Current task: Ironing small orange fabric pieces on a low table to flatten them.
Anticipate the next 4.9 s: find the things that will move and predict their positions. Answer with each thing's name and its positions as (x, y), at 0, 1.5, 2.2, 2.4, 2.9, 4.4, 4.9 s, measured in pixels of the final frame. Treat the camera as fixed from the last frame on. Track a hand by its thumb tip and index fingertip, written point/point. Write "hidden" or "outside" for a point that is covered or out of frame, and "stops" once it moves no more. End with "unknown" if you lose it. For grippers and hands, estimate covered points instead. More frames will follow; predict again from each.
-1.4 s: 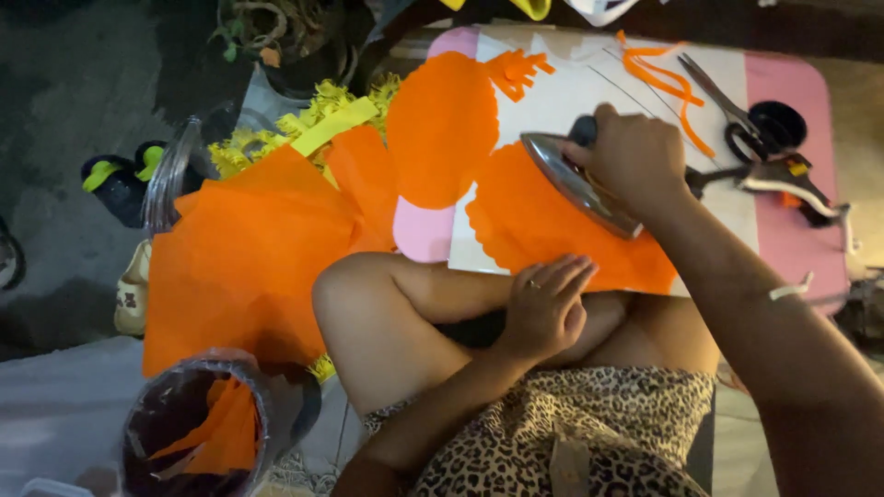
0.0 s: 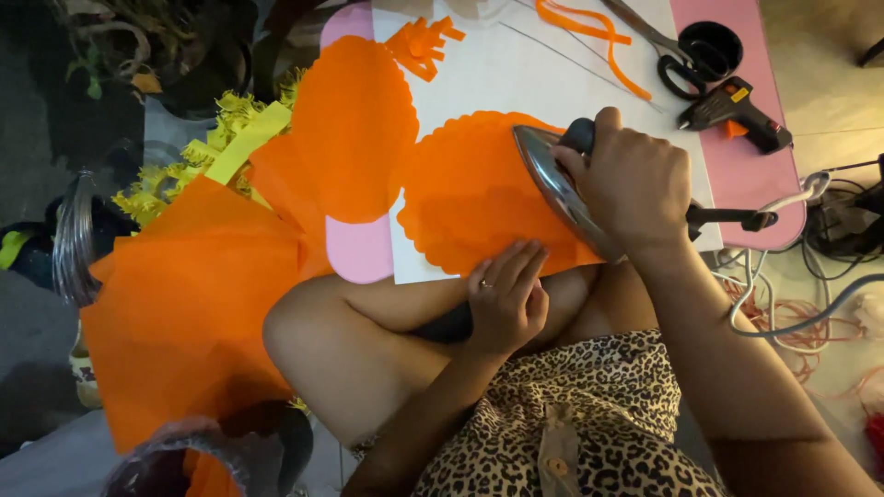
clothes iron: (577, 186) (601, 142) (574, 175) (585, 158) (515, 186) (552, 214) (569, 222)
left hand: (533, 278)/(550, 247) (531, 270)/(542, 235) (525, 269)/(542, 238) (523, 271)/(544, 239) (526, 270)/(546, 236) (518, 112)/(528, 87) (530, 132)/(541, 86)
right hand: (561, 153)/(613, 148) (577, 102)/(636, 85) (554, 144)/(604, 129) (557, 118)/(613, 109) (491, 172)/(528, 140) (551, 226)/(560, 185) (554, 247)/(572, 211)

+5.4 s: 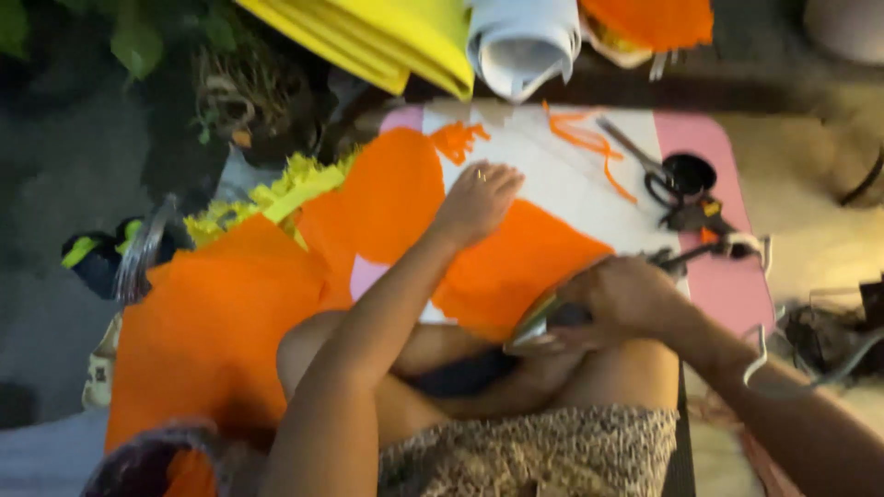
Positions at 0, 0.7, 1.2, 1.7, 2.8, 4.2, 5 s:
clothes iron: (569, 315) (714, 221) (697, 227) (698, 231) (692, 235) (486, 302) (499, 314)
orange scalloped fabric petal: (518, 265) (516, 259) (515, 275) (363, 214) (364, 201) stops
left hand: (511, 200)/(523, 180) (474, 236)/(459, 211) (472, 229)/(479, 221) (343, 137)/(348, 127) (492, 324)/(496, 308) (487, 220)/(470, 222) (485, 220)/(468, 223)
right hand: (555, 343)/(564, 301) (782, 221)/(751, 224) (765, 243)/(743, 248) (766, 239)/(746, 239) (766, 243)/(747, 254) (462, 321)/(500, 289) (475, 342)/(504, 305)

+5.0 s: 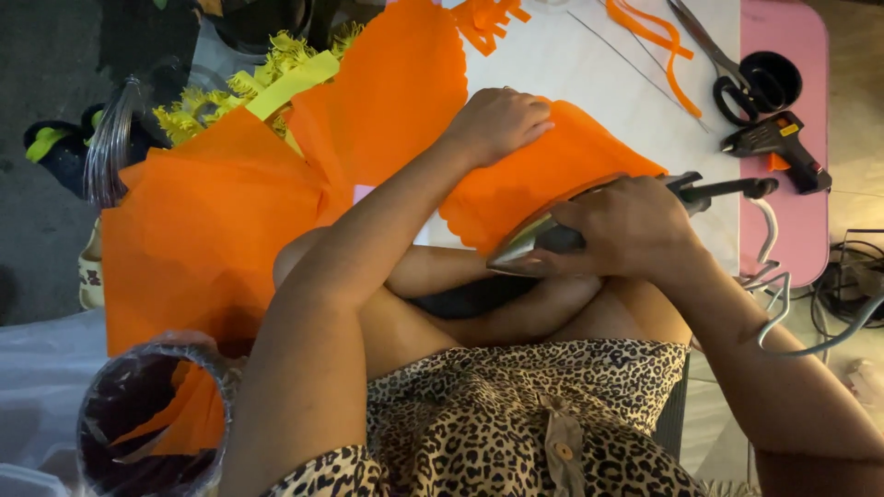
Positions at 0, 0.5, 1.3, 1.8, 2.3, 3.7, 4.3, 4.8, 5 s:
clothes iron: (566, 232) (586, 252) (589, 212) (614, 253) (718, 159) (612, 165) (625, 154) (627, 149) (630, 149)
left hand: (547, 123)/(525, 127) (542, 122)/(518, 134) (544, 122)/(518, 131) (544, 120)/(520, 129) (532, 248)/(525, 247) (538, 263)/(548, 232) (535, 265)/(545, 235) stops
right hand: (538, 261)/(570, 222) (568, 281)/(601, 248) (566, 223)/(598, 194) (598, 269)/(630, 240) (705, 119)/(763, 121) (585, 134)/(656, 125) (591, 113)/(666, 112) (600, 110)/(674, 111) (593, 109)/(672, 111)

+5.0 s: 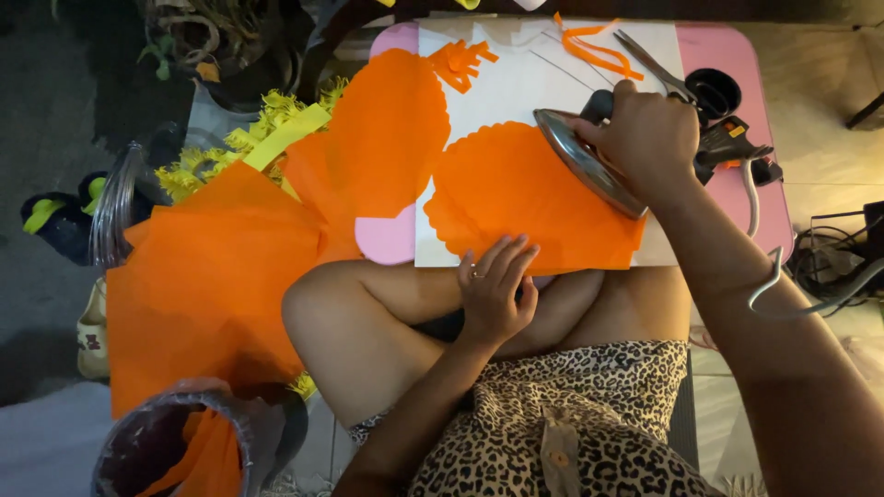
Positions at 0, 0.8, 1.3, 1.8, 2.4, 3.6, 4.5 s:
clothes iron: (601, 155) (544, 199) (547, 172) (572, 126) (617, 187) (628, 266) (661, 132)
orange scalloped fabric petal: (528, 199) (528, 199) (528, 199) (528, 199) (528, 199) (528, 199) (563, 198)
left hand: (528, 277)/(533, 244) (525, 280)/(533, 250) (526, 279)/(533, 249) (529, 282)/(528, 249) (429, 100)/(431, 80) (551, 160)/(567, 116) (589, 294)/(608, 257)
right hand: (562, 122)/(634, 117) (523, 183)/(563, 158) (523, 152)/(569, 131) (545, 107)/(596, 89) (617, 191)/(652, 144) (616, 287)/(637, 257) (658, 92)/(708, 81)

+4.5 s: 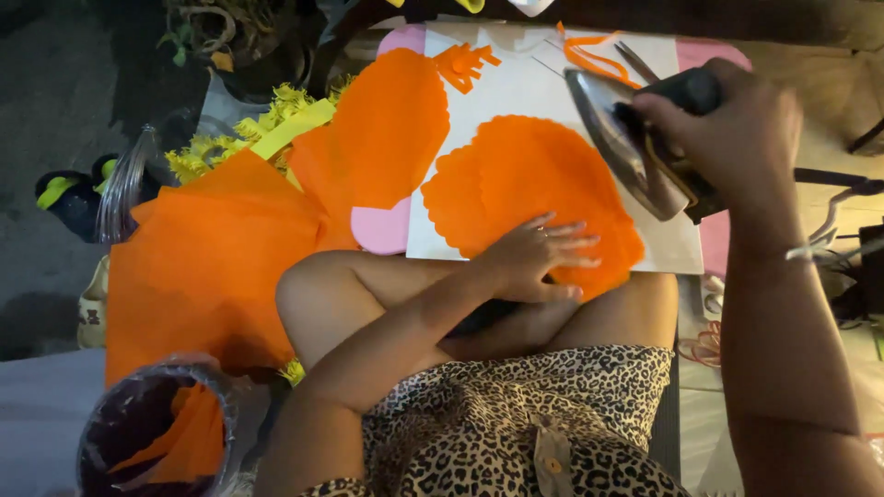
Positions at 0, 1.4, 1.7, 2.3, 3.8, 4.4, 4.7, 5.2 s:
clothes iron: (649, 141) (543, 128) (615, 92) (775, 147) (735, 160) stops
orange scalloped fabric petal: (552, 200) (553, 212) (553, 212) (553, 212) (548, 205) (542, 187) (529, 150) (392, 148)
left hand: (574, 296)/(595, 262) (572, 311)/(582, 257) (578, 313)/(582, 255) (581, 200)/(576, 146) (500, 139)/(500, 120) (526, 107)/(523, 98) (521, 88)/(515, 76) (390, 32)/(390, 15)
right hand: (646, 102)/(695, 94) (504, 110)/(559, 88) (617, 49)/(641, 41) (845, 142)/(845, 150) (728, 175)/(777, 178) (734, 174)/(786, 176) (735, 176)/(785, 179) (736, 175)/(795, 175)

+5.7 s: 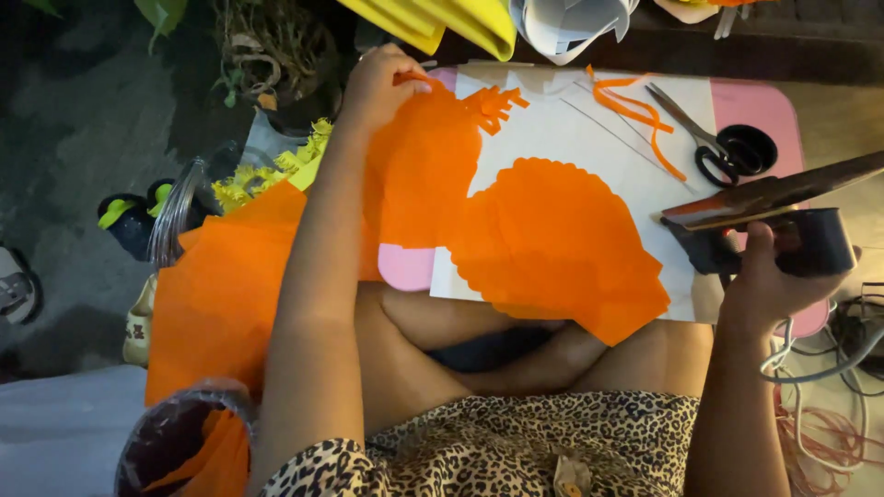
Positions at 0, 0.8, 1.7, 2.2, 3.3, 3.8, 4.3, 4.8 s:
clothes iron: (771, 218) (752, 221) (753, 197) (598, 221) (560, 266) (577, 297) (597, 300) (598, 212)
left hand: (424, 91)/(423, 80) (407, 173)/(372, 159) (456, 176)/(455, 159) (522, 187)/(535, 171) (554, 188)/(578, 163) (553, 188)/(576, 163) (548, 180)/(566, 143) (530, 300)/(537, 289)
right hand: (764, 225)/(808, 234) (758, 225)/(807, 233) (753, 214)/(803, 213) (597, 239)/(635, 205) (544, 282)/(559, 241) (564, 317)/(592, 281) (589, 319)/(626, 286) (579, 184)/(628, 165)

